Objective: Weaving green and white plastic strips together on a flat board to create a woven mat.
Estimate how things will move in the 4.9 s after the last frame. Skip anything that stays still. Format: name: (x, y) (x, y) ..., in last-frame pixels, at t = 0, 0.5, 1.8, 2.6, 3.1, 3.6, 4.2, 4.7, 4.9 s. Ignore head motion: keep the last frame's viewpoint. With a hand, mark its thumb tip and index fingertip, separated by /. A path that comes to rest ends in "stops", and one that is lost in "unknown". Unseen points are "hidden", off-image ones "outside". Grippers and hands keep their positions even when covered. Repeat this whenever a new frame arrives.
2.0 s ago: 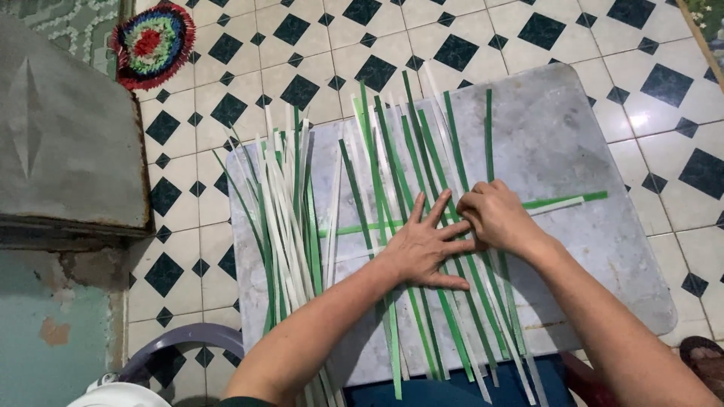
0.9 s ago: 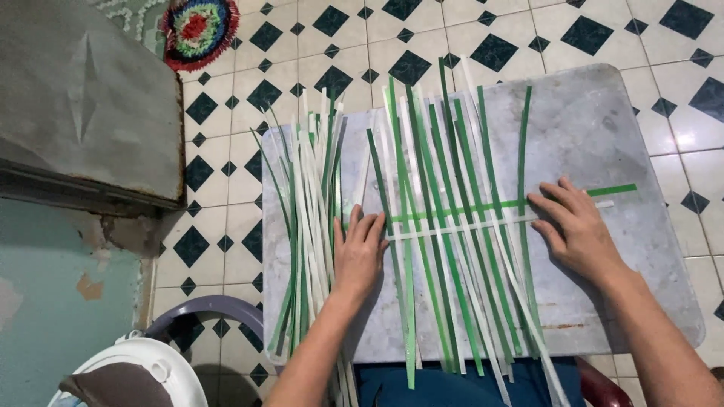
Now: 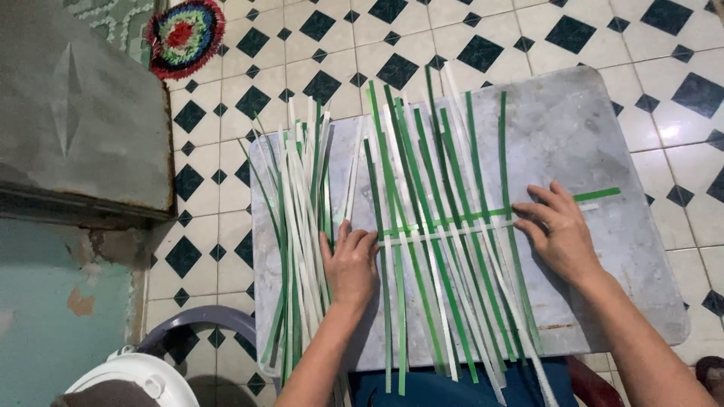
bundle of loose green and white strips: (299, 240) (299, 240) (299, 240) (299, 240) (299, 240) (299, 240) (299, 240) (299, 240) (312, 258)
left hand: (376, 245)/(376, 233) (453, 270)/(432, 216) (434, 231)/(399, 180) (384, 195)/(369, 164) (502, 272)/(476, 200) (486, 283)/(468, 207) (472, 293)/(451, 225) (376, 286)/(362, 279) (291, 298)/(285, 298)
right hand: (520, 224)/(517, 206) (463, 255)/(466, 211) (433, 218)/(442, 178) (477, 200)/(482, 161) (536, 277)/(556, 232) (505, 296)/(518, 250) (487, 306)/(493, 256) (503, 319)/(500, 275) (509, 319)/(503, 285)

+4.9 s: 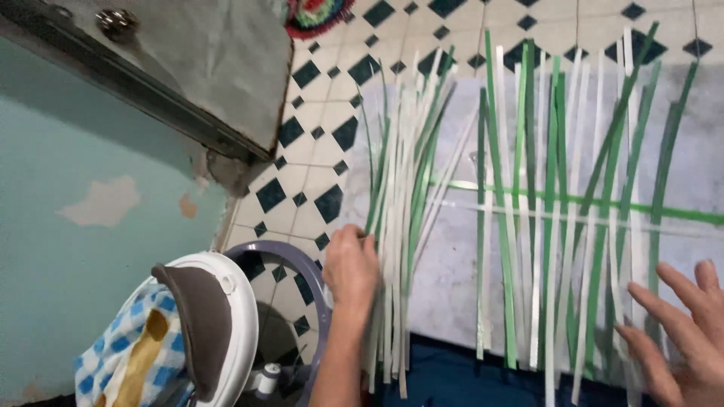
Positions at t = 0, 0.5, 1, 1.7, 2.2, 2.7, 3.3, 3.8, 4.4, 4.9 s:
translucent white plastic strip: hidden hidden hidden hidden (405, 241) (463, 203) outside (694, 208) (708, 194) (701, 199)
bundle of loose green and white strips: (396, 215) (394, 220) (398, 218) (396, 222) (399, 220) (397, 222) (390, 169) stops
left hand: (373, 239)/(366, 238) (350, 235)/(349, 239) (360, 223)/(361, 222) (403, 248)/(369, 219) (403, 252)/(373, 217) (395, 249)/(372, 219) (449, 218)/(434, 191) (665, 108)/(670, 105) (683, 28)/(648, 29) (675, 27)/(677, 13)
right hand: (629, 330)/(635, 287) (709, 348)/outside (674, 346)/(683, 298) (410, 243)/(416, 247) (398, 238)/(410, 251) (446, 220)/(453, 229) outside (707, 142)/(692, 147) (716, 142)/(703, 149) (705, 152)/(700, 137)

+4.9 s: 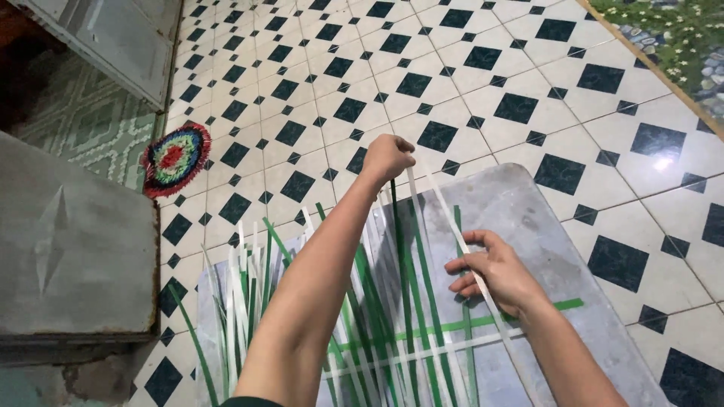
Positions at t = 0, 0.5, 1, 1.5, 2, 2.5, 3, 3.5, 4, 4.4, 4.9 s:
translucent white plastic strip: (484, 292) (497, 288) (493, 277) (510, 262) (510, 269) (508, 263) (509, 270) stops
left hand: (413, 159)/(411, 148) (426, 157)/(425, 145) (431, 167)/(431, 154) (432, 162)/(432, 152) (400, 141)/(400, 150) (388, 161)/(370, 172) (412, 209)/(411, 211) (397, 228)/(393, 222) (383, 190)/(377, 175) (379, 176)/(377, 176) (380, 167)/(377, 166)
right hand: (466, 255)/(462, 239) (474, 242)/(470, 224) (471, 232)/(463, 214) (464, 238)/(449, 224) (467, 240)/(458, 236) (474, 243)/(465, 237) (477, 239)/(468, 231) (474, 241)/(470, 238) stops

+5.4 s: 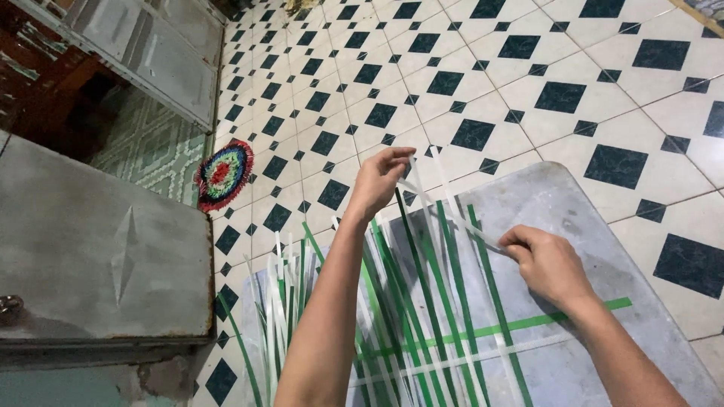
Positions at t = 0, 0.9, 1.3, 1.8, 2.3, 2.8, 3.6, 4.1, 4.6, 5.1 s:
translucent white plastic strip: (541, 274) (544, 276) (547, 279) (548, 280) (549, 278) (549, 277) (546, 280) (547, 278) (544, 278) (540, 307)
left hand: (405, 167)/(413, 148) (406, 190)/(409, 194) (411, 200)/(418, 188) (430, 194)/(425, 185) (416, 181)/(419, 176) (413, 199)/(406, 189) (406, 223)/(400, 196) (397, 216)/(391, 201) (388, 203)/(399, 192) (382, 212)/(401, 191)
right hand: (510, 247)/(499, 245) (510, 248)/(499, 251) (509, 247)/(501, 244) (512, 246)/(505, 240) (511, 253)/(500, 253) (510, 252)/(501, 251) (513, 253)/(505, 253) (509, 254)/(502, 254) (506, 255)/(501, 257) (506, 272)/(507, 250)

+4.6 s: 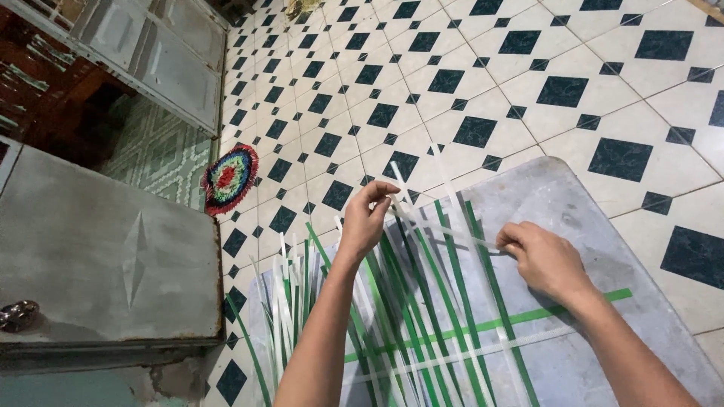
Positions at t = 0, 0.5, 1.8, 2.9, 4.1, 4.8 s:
translucent white plastic strip: (543, 268) (539, 297) (516, 250) (501, 245) (498, 248) (509, 251)
left hand: (388, 199)/(398, 188) (383, 207)/(400, 186) (390, 199)/(387, 184) (370, 196)/(377, 192) (402, 212)/(396, 212) (373, 215)/(375, 220)
right hand: (506, 247)/(501, 249) (506, 263)/(506, 242) (429, 253)/(429, 232) (423, 255)/(423, 249) (424, 254)/(426, 248) (431, 250)/(431, 244)

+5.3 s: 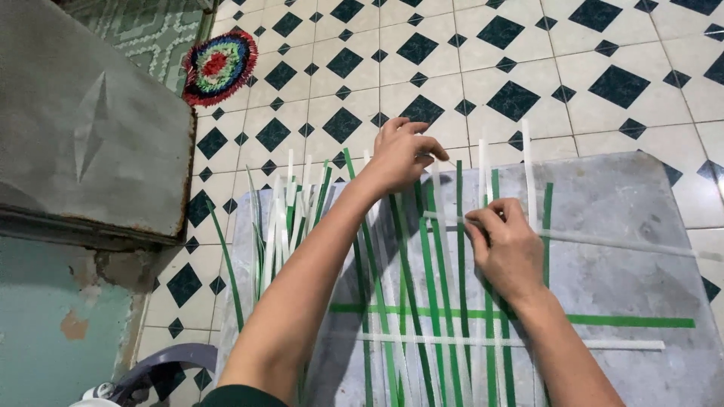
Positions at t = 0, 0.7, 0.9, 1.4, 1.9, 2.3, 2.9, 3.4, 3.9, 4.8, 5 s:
left hand: (432, 161)/(441, 156) (408, 145)/(413, 133) (400, 144)/(406, 130) (412, 162)/(416, 148) (420, 174)/(418, 160) (413, 171)/(414, 159) (403, 169)/(393, 153) (409, 164)/(405, 158) (399, 159)/(389, 155) (421, 181)/(418, 180) (420, 193)/(416, 191)

